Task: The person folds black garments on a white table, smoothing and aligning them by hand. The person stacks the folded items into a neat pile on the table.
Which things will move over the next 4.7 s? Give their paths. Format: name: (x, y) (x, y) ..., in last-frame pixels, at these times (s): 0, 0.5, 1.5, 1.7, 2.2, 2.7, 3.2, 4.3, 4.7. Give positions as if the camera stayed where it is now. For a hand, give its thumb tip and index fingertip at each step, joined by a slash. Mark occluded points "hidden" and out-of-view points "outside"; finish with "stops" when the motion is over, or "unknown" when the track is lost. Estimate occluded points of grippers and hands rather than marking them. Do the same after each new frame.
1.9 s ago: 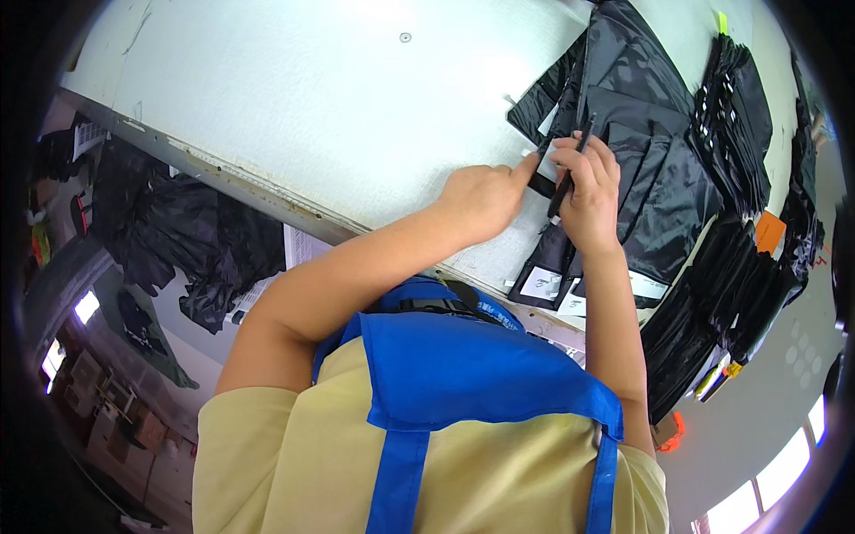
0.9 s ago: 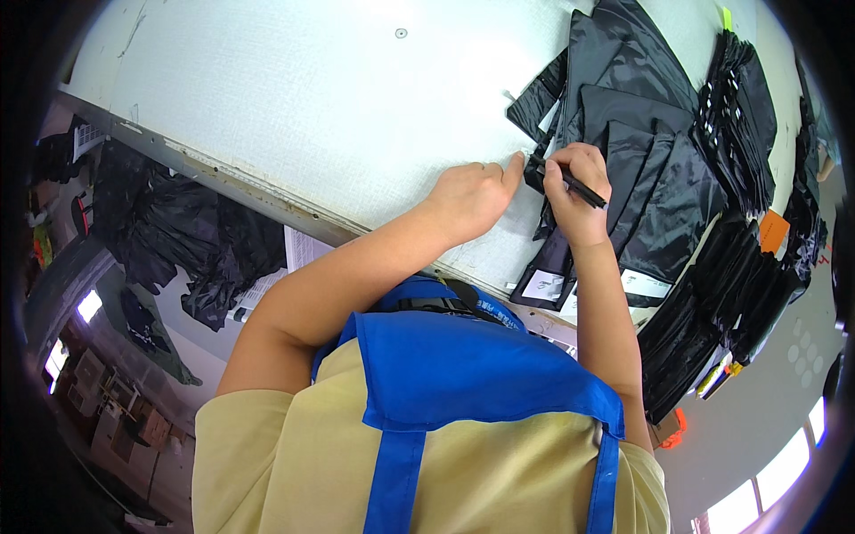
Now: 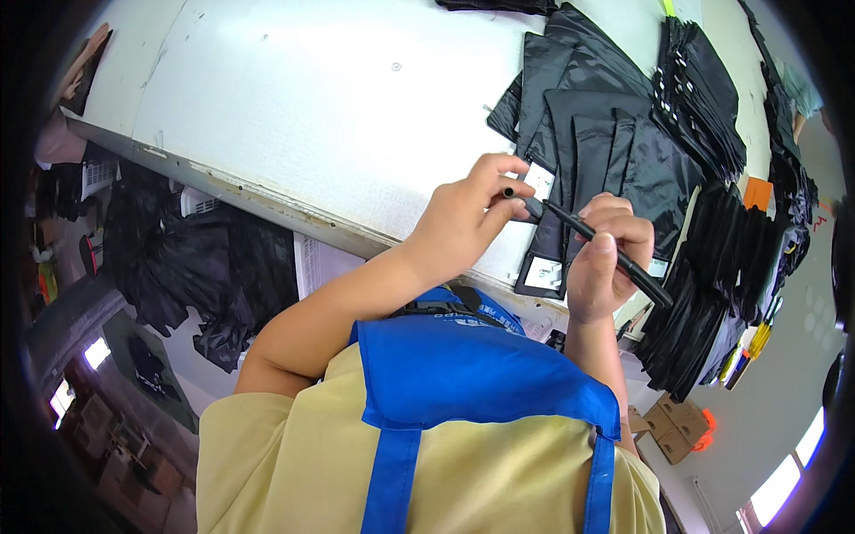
black marker pen: (601, 246) (598, 273) (732, 204) (784, 291) (772, 268) hidden hidden hidden hidden
left hand: (515, 205)/(518, 170) (513, 243)/(534, 221) (525, 187)/(540, 169) (517, 184)/(531, 170) (489, 177)/(506, 160) (487, 177)/(501, 161) (528, 176)/(540, 158) (298, 290)/(292, 279) (324, 300)/(318, 291)
right hand: (591, 234)/(600, 233) (559, 249)/(571, 254) (743, 214)/(748, 208) (789, 312)/(791, 308) (776, 280)/(776, 276) (748, 268)/(749, 263) (813, 303)/(818, 289) unknown

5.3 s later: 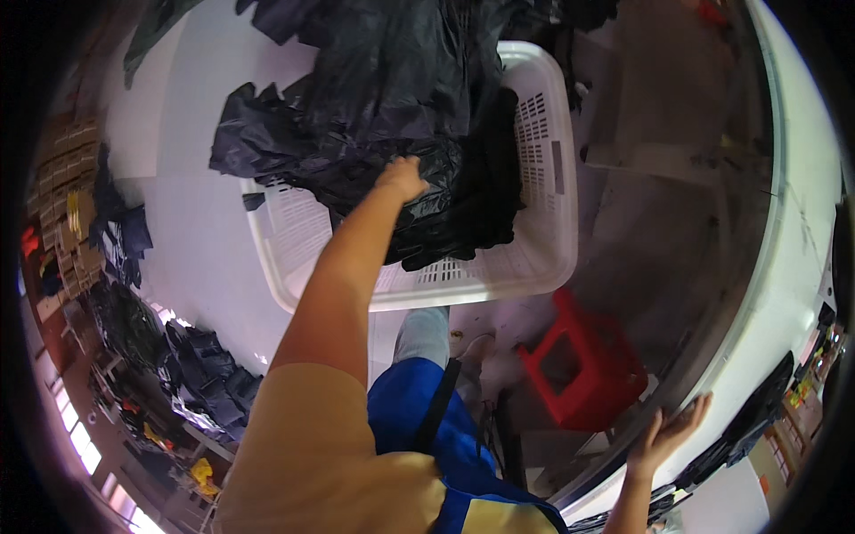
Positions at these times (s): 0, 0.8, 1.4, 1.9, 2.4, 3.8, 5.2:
black hooded jacket: (394, 113) (426, 160) hidden (758, 379) (716, 521) (732, 462) outside
left hand: (426, 185)/(415, 156) (420, 322)/(420, 305) unknown
right hand: (663, 411)/(703, 396) (622, 423)/(669, 405) outside unknown

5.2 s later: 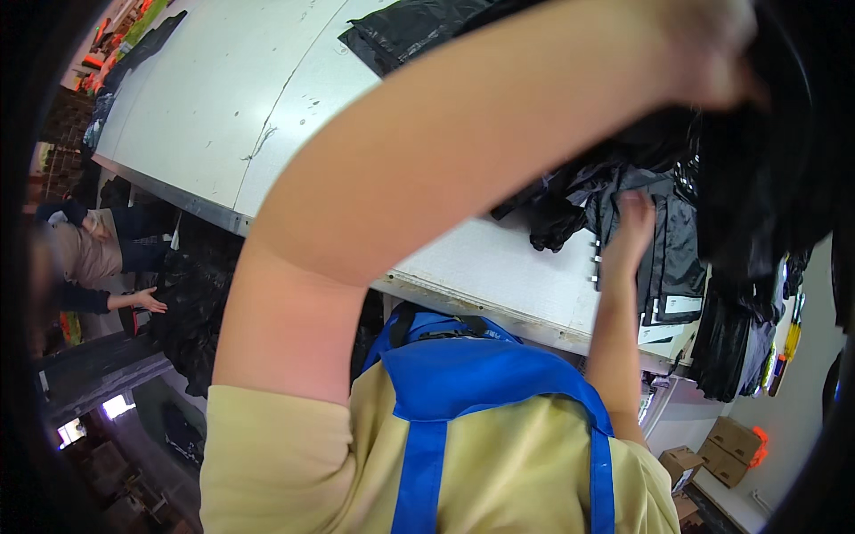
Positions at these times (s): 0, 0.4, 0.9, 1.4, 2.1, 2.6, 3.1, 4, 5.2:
black hooded jacket: (641, 147) (576, 143) (492, 151) (485, 146) (469, 165) (495, 230) (469, 233) (476, 196) (510, 185)
right hand: (642, 191)/(651, 186) (659, 204)/(666, 197) (564, 277)/(562, 268) (631, 224)/(624, 217) (600, 243)/(571, 224) (570, 320)/(555, 311) (508, 345)/(490, 337) (494, 281)/(497, 238) (604, 290)/(604, 279)

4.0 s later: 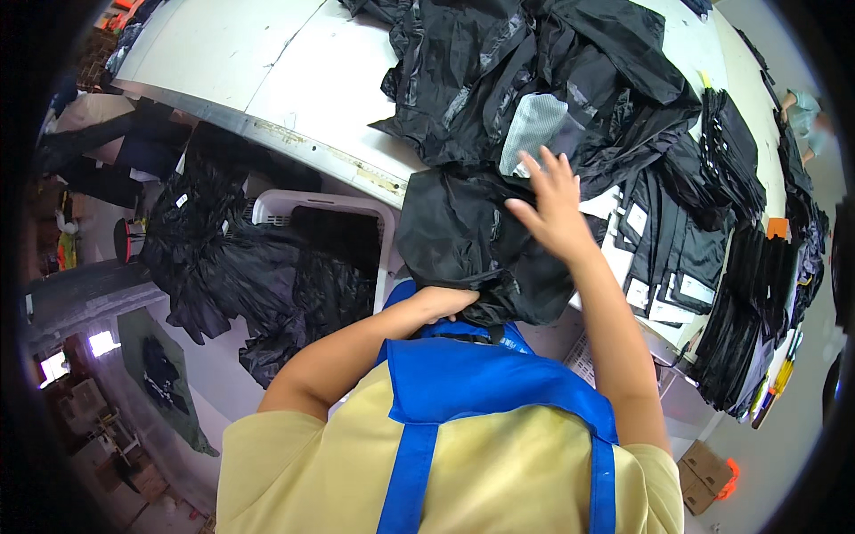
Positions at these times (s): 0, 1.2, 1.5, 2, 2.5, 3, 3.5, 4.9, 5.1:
black hooded jacket: (514, 120) (552, 117) (548, 122) (548, 124) (539, 122) (549, 121) (546, 118) (541, 119) (538, 114)
left hand: (483, 289)/(481, 289) (488, 199)/(472, 158) (442, 213)/(437, 208) (447, 174)/(431, 177) (440, 204)/(422, 188) (538, 248)/(539, 221) (506, 200)/(518, 171) (508, 232)/(510, 214) (527, 253)/(541, 236)
right hand: (518, 208)/(530, 163) (628, 257)/(630, 245) (644, 271)/(647, 267) (556, 294)/(554, 282) (517, 270)/(547, 220) (591, 265)/(625, 257) (539, 256)/(529, 224) (551, 266)/(564, 248) (551, 238)/(565, 231)

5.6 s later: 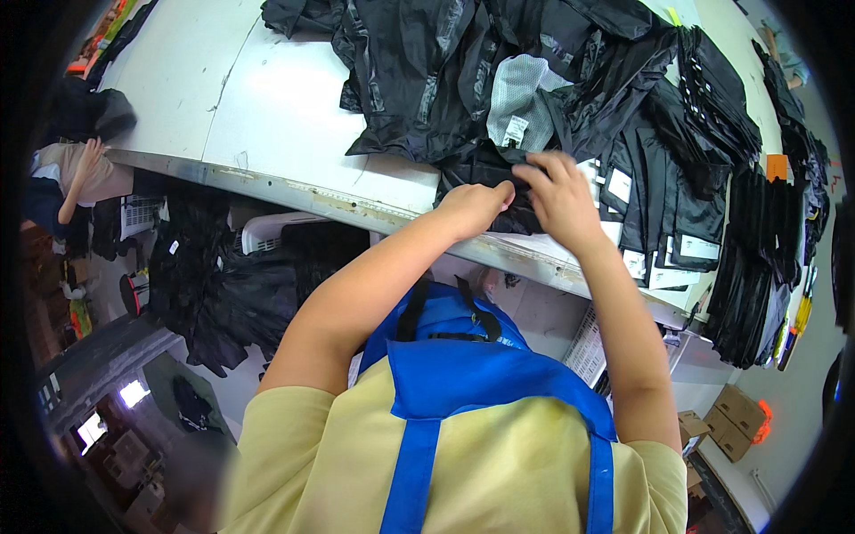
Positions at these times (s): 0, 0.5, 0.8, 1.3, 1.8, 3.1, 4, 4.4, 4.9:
black hooded jacket: (488, 87) (486, 84) (492, 81) (492, 77) (492, 67) (490, 77) (488, 81) (513, 84) (494, 98)
thread snips: (695, 311) (695, 311) (695, 311) (695, 311) (695, 311) (695, 311) (695, 311) (695, 311) (710, 294)
left hand: (506, 205)/(502, 198) (504, 204)/(499, 202) (507, 209)/(503, 193) (487, 190)/(494, 176) (479, 175)/(488, 159) (525, 191)/(537, 173) (551, 203)/(545, 200) (506, 176)/(500, 178) (395, 181)/(391, 173)
right hand: (536, 194)/(527, 183) (537, 222)/(539, 198) (529, 210)/(528, 199) (532, 195)/(542, 180) (531, 183)/(541, 167) (584, 156)/(591, 155) (566, 201)/(561, 195) (584, 208)/(578, 204) (702, 289)/(714, 294)

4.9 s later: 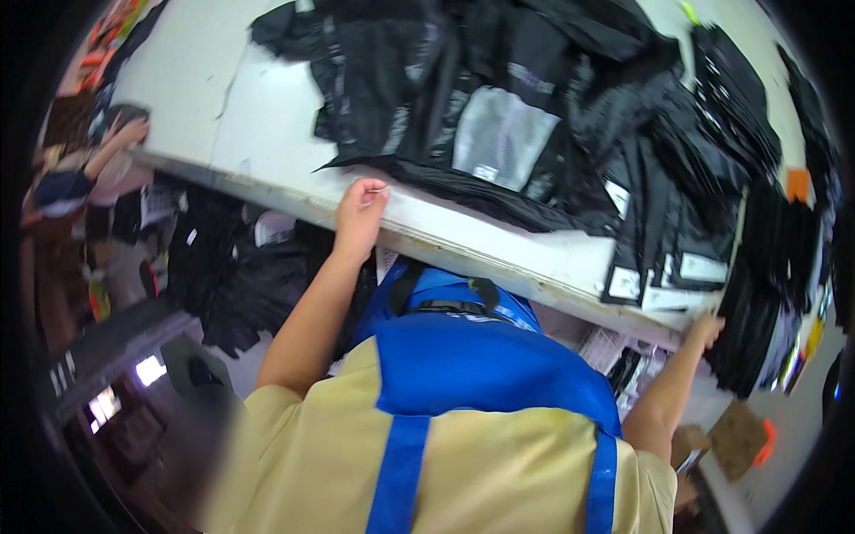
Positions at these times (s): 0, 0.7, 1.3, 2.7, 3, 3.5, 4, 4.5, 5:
black hooded jacket: (481, 107) (476, 73) (468, 74) (496, 70) (495, 71) (495, 69) (492, 70) (493, 64) (486, 62)
thread snips: (715, 310) (373, 162) (362, 172) (391, 124) (401, 125) (399, 120) (374, 110) stops
left hand: (382, 194)/(379, 186) (372, 182)/(376, 164) (374, 144)/(374, 143) (426, 150)/(428, 148) (428, 149)/(430, 149) (429, 151)/(431, 151) (437, 165)/(436, 167) (444, 169)/(442, 168) (433, 179)/(427, 179)
right hand: (707, 304)/(720, 310) (420, 175)/(414, 131) (407, 148)/(413, 155) (451, 145)/(457, 129) (460, 146)/(468, 129) (457, 142)/(464, 126) (441, 127)/(441, 110) (438, 124)/(436, 110) (437, 116)/(440, 107)

